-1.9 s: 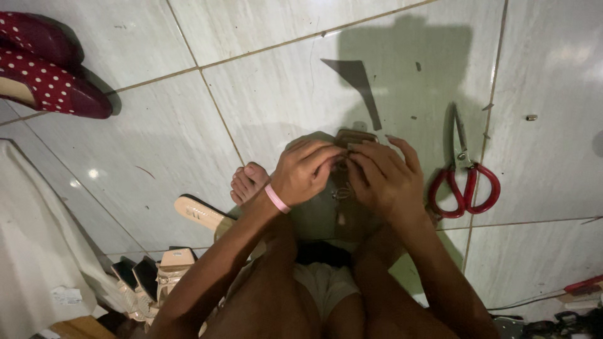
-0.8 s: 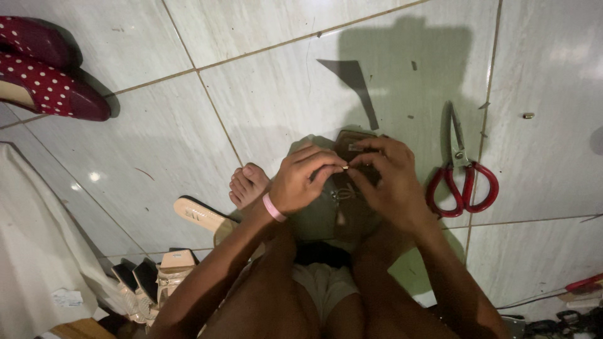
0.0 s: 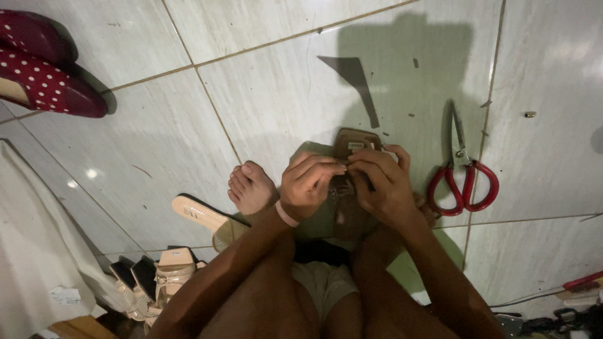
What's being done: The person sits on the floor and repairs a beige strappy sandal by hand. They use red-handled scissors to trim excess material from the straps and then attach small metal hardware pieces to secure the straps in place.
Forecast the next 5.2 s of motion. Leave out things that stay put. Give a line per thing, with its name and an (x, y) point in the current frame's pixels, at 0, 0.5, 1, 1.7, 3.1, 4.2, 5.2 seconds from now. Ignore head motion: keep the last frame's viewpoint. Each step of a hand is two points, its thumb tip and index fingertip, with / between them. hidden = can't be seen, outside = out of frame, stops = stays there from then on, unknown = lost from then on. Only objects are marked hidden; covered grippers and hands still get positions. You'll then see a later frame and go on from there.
small gold metal strap cap: (345, 169) (347, 168) (346, 170) (345, 161) hidden hidden (320, 143)
left hand: (337, 165)/(340, 166) (333, 165)/(343, 162) (335, 166)/(343, 164) (336, 158)/(343, 151) (348, 172)/(348, 166) (347, 174)/(350, 171) (347, 180)/(349, 175)

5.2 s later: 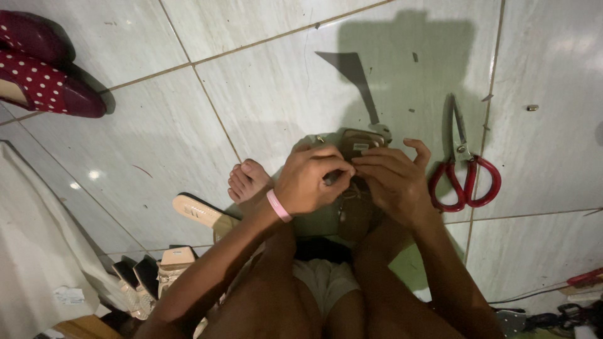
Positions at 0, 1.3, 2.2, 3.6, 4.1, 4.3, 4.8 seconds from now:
small gold metal strap cap: (320, 139) (320, 139) (320, 139) (351, 165) stops
left hand: (348, 176)/(350, 171) (349, 180)/(349, 176) (333, 162)/(334, 148) (337, 163)/(347, 159) (336, 161)/(338, 164) (334, 159)/(338, 159) (346, 164)/(344, 160)
right hand: (363, 172)/(359, 169) (358, 186)/(358, 176) (360, 183)/(363, 177) (354, 169)/(356, 164) (357, 171)/(358, 167) (357, 170)/(353, 164) (361, 175)/(358, 164)

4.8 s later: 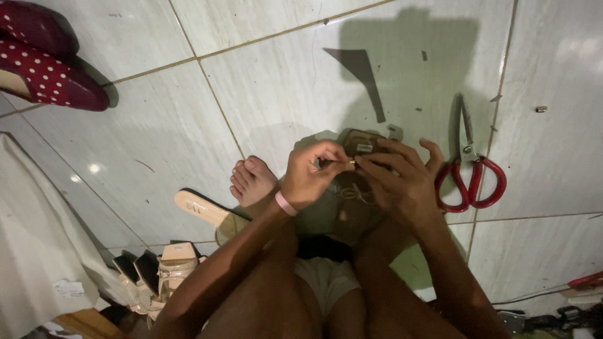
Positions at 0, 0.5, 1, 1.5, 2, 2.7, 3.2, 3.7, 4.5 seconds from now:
right hand: (365, 174)/(363, 163) (365, 170)/(367, 159) (365, 165)/(365, 159) (366, 164)/(363, 158) (364, 165)/(364, 154) (361, 158)/(363, 155) (363, 161)/(362, 156) stops

